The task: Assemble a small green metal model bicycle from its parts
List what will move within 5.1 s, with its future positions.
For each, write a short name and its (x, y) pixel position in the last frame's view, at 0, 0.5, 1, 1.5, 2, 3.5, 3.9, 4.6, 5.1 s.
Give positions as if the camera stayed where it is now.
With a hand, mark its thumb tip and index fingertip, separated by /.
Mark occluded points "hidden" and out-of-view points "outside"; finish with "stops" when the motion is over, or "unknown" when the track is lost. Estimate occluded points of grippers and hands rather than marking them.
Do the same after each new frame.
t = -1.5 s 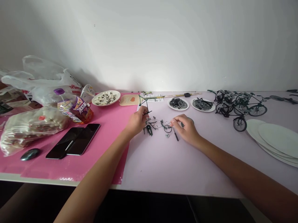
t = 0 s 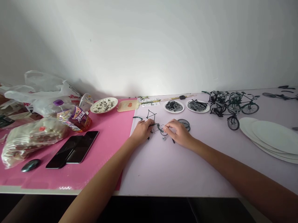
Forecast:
green model bicycle frame: (151, 116) (152, 119) (160, 120) (163, 121) (157, 118) (157, 118) (156, 118) (155, 122) (157, 122)
left hand: (151, 126)/(154, 125) (152, 125)/(154, 124) (161, 126)/(159, 126) (165, 129)/(162, 129) (157, 128)/(158, 126) (157, 129)/(159, 124) (163, 130)/(161, 124) (159, 128)/(160, 128) (160, 129)/(161, 127)
right hand: (164, 128)/(165, 132) (164, 128)/(165, 133) (165, 127)/(163, 122) (167, 125)/(165, 123) (167, 124)/(165, 123) (164, 128)/(162, 127) (165, 127)/(163, 127) (167, 125)/(165, 120) (165, 126)/(164, 127)

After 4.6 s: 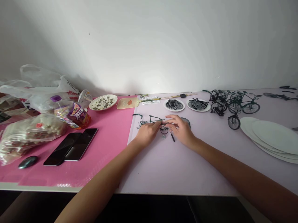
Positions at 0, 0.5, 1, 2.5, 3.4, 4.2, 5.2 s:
right hand: (167, 123)/(165, 118) (166, 125)/(164, 125) (166, 125)/(165, 123) (166, 124)/(164, 125) (165, 124)/(164, 124) (164, 126)/(162, 126) (166, 125)/(165, 125)

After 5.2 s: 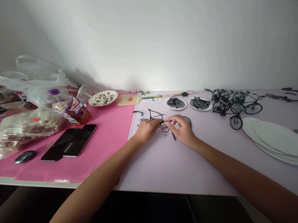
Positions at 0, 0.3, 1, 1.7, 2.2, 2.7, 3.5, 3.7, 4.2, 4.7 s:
green model bicycle frame: (156, 115) (157, 116) (158, 115) (158, 116) (162, 115) (164, 111) (161, 113) (161, 114) (160, 115) (159, 117)
left hand: (159, 125)/(163, 122) (160, 125)/(163, 122) (161, 125)/(164, 122) (162, 125)/(164, 121) (162, 125)/(165, 117) (143, 113)/(143, 114) (139, 121)/(143, 119) (140, 121)/(144, 120) (140, 121)/(144, 122) (141, 116)/(143, 117)
right hand: (167, 123)/(166, 123) (166, 124)/(165, 123) (166, 124)/(166, 121) (167, 123)/(169, 118) (171, 119)/(172, 118) (172, 118)/(173, 118) (171, 120)/(172, 120) stops

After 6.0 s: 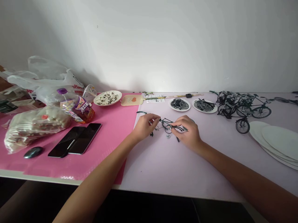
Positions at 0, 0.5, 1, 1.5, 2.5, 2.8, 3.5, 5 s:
left hand: (158, 120)/(161, 119) (160, 123)/(163, 121) (157, 123)/(160, 124) (157, 123)/(160, 123) (157, 122)/(162, 122) (158, 122)/(162, 122) (160, 122)/(165, 121) (166, 124)/(166, 118)

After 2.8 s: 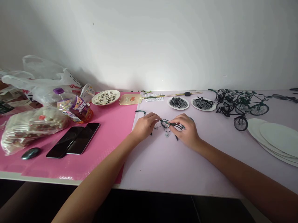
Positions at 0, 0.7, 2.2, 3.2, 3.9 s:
left hand: (156, 121)/(161, 121) (159, 121)/(163, 119) (165, 122)/(165, 117) (164, 123)/(163, 121) (162, 117)/(160, 114)

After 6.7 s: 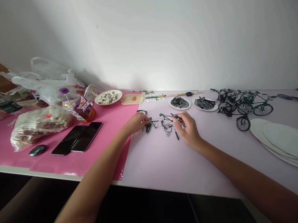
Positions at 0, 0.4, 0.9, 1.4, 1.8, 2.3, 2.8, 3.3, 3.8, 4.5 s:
small pedal and crank piece: (148, 120) (148, 114) (151, 113) (157, 115) (167, 123) (161, 116) (166, 123) (167, 124) (167, 125) (162, 122)
left hand: (148, 122)/(149, 124) (146, 119)/(147, 120) (149, 116)/(149, 117) (156, 119)/(157, 119) (166, 125)/(168, 124) (157, 119)/(162, 119) (164, 125)/(167, 126) (166, 126)/(168, 128) (166, 130)/(167, 128) (161, 122)/(160, 120)
right hand: (174, 120)/(173, 120) (175, 119)/(173, 119) (175, 118)/(171, 115) (176, 124)/(169, 121) (169, 124)/(169, 125) (170, 124)/(170, 126) (169, 125)/(169, 127) (170, 124)/(171, 126) (170, 123)/(172, 127) (170, 127)/(168, 127)

